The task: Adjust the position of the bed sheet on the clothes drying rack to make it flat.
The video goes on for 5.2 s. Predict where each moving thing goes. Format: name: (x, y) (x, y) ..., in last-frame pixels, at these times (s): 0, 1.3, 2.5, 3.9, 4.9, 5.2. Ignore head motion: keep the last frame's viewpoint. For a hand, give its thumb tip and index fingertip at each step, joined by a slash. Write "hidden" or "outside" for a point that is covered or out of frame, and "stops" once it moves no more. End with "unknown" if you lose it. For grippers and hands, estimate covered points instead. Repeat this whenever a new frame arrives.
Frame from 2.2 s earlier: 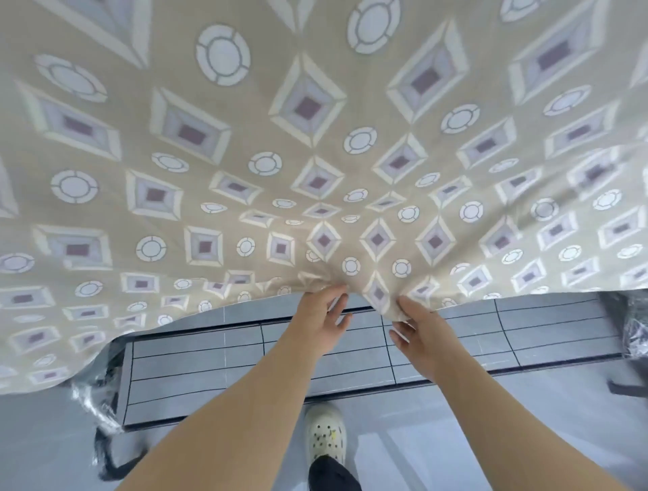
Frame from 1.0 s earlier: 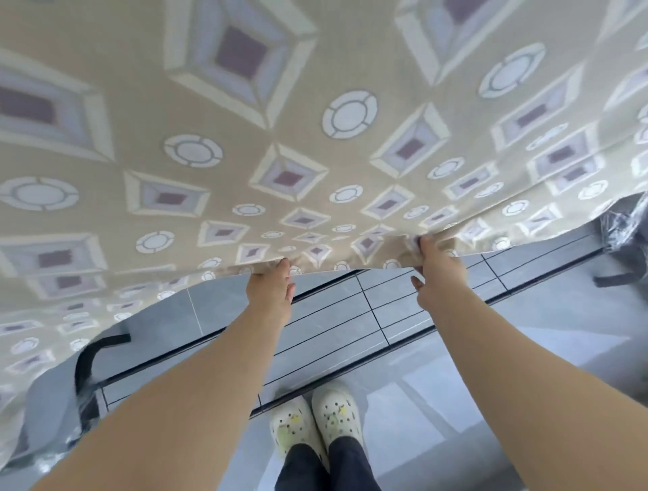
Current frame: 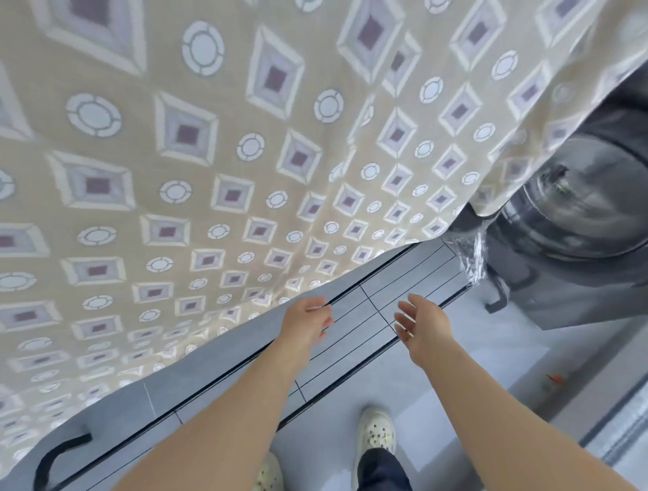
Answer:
beige diamond-patterned bed sheet: (233, 162) (399, 82) (442, 57) (417, 85) (444, 74) outside
left hand: (330, 307)/(327, 300) (457, 149)/(459, 166) (532, 92)/(461, 80) (531, 156)/(518, 159) (561, 165)/(544, 161) outside/(630, 46)
right hand: (406, 297)/(405, 299) (557, 118)/(555, 129) (610, 140)/(622, 135) (577, 150)/(575, 159) (602, 142)/(604, 142) outside

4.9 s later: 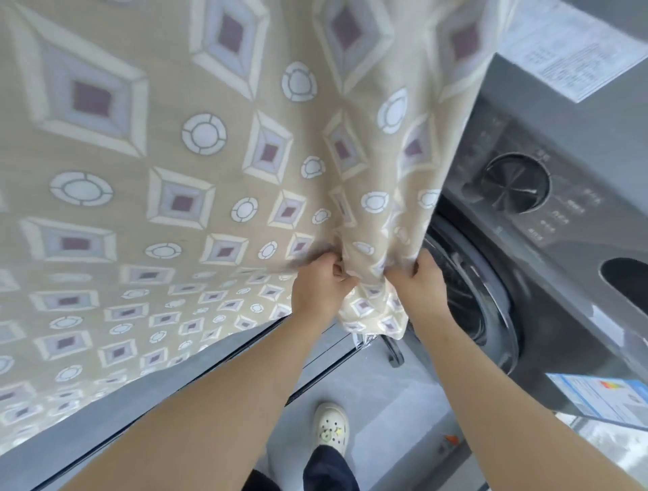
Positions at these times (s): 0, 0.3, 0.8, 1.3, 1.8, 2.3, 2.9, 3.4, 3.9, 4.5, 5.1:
beige diamond-patterned bed sheet: (208, 187) (145, 126) outside hidden hidden hidden hidden hidden hidden hidden hidden
left hand: (357, 277)/(346, 269) (372, 192)/(358, 188) (353, 120)/(343, 116) unknown
right hand: (387, 260)/(392, 259) (416, 171)/(427, 191) (409, 103)/(422, 101) unknown

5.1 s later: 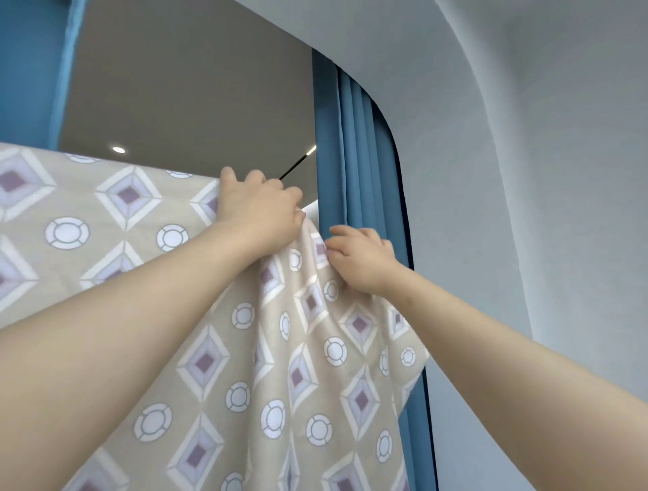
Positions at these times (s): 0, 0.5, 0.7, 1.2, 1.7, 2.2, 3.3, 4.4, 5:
beige diamond-patterned bed sheet: (202, 324) (155, 319) (140, 322) (162, 315) (196, 312) (202, 308) (199, 309) (188, 360) (171, 434)
left hand: (297, 198)/(288, 202) (235, 172)/(226, 182) (223, 180)/(212, 181) (234, 175)/(221, 183) (288, 184)/(279, 192) (293, 191)/(304, 203) (314, 230)/(316, 231) (282, 433)/(260, 397) outside/(321, 471)
right hand: (334, 244)/(317, 248) (306, 237)/(307, 238) (317, 245)/(316, 247) (347, 235)/(342, 235) (368, 236)/(368, 232) (362, 235)/(366, 231) (397, 287)/(399, 292) (420, 412)/(418, 419) outside

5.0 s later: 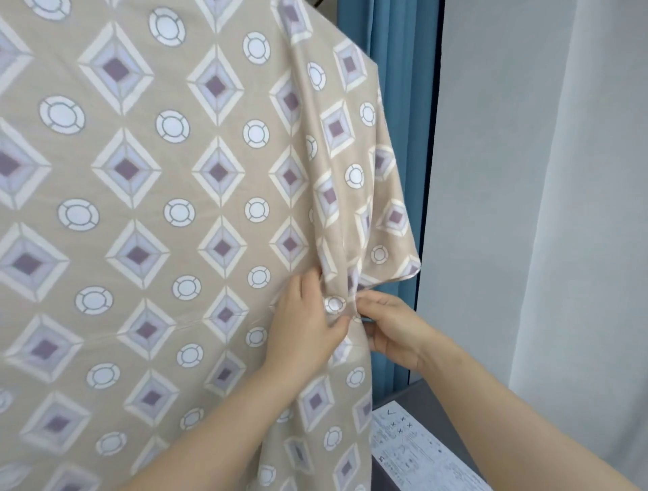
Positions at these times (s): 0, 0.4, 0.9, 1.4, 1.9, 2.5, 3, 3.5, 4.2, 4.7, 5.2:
beige diamond-patterned bed sheet: (192, 243) (151, 268) (125, 264) (200, 262) (198, 248) (127, 214) (83, 202) (137, 251) (135, 292) (144, 295) (117, 231)
left hand: (348, 309)/(322, 284) (292, 317)/(272, 298) (295, 312)/(272, 281) (298, 266)/(281, 257) (294, 245)/(285, 249) (241, 171)/(256, 164) (257, 213)/(251, 215) (273, 296)/(258, 284) (263, 360)/(244, 357) (282, 353)/(280, 338) (282, 253)/(284, 242)
right hand: (343, 301)/(332, 304) (297, 310)/(288, 315) (305, 294)/(304, 294) (478, 268)/(482, 273) (472, 249)/(478, 260) (403, 182)/(465, 166) (307, 209)/(315, 223) (314, 323)/(324, 330) (349, 354)/(359, 344) (373, 359)/(371, 364) (349, 225)/(346, 239)

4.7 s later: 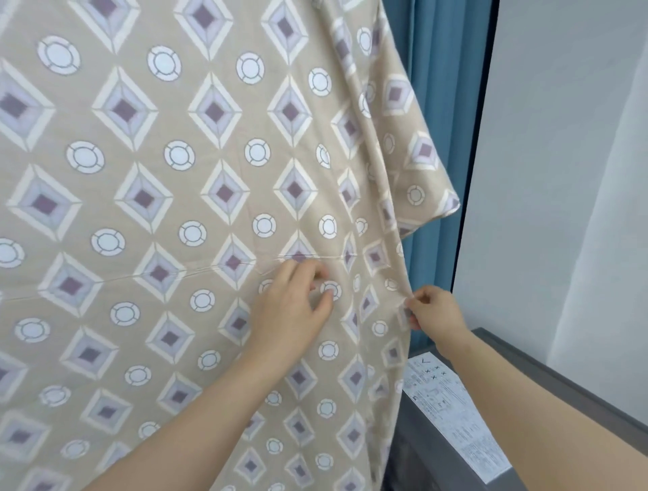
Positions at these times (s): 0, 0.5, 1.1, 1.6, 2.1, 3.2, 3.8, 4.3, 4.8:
beige diamond-patterned bed sheet: (208, 233) (185, 172) (200, 125) (179, 88) (217, 81) (198, 70) (70, 48) outside outside
left hand: (327, 285)/(325, 272) (327, 190)/(329, 180) (353, 94)/(359, 92) (326, 30)/(335, 31) outside outside outside outside outside
right hand: (411, 302)/(409, 306) (392, 166)/(389, 181) (420, 120)/(450, 100) (358, 41)/(359, 33) outside outside outside outside outside

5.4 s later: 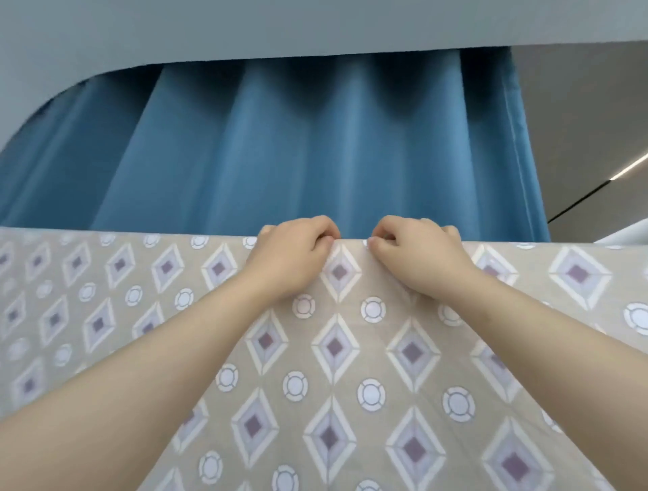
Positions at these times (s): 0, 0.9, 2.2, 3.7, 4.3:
beige diamond-patterned bed sheet: (334, 364) (40, 337) outside outside outside
left hand: (323, 229)/(337, 235) outside outside outside outside
right hand: (376, 228)/(373, 237) (43, 226)/(58, 220) outside/(0, 234) outside/(8, 238) outside/(1, 236)

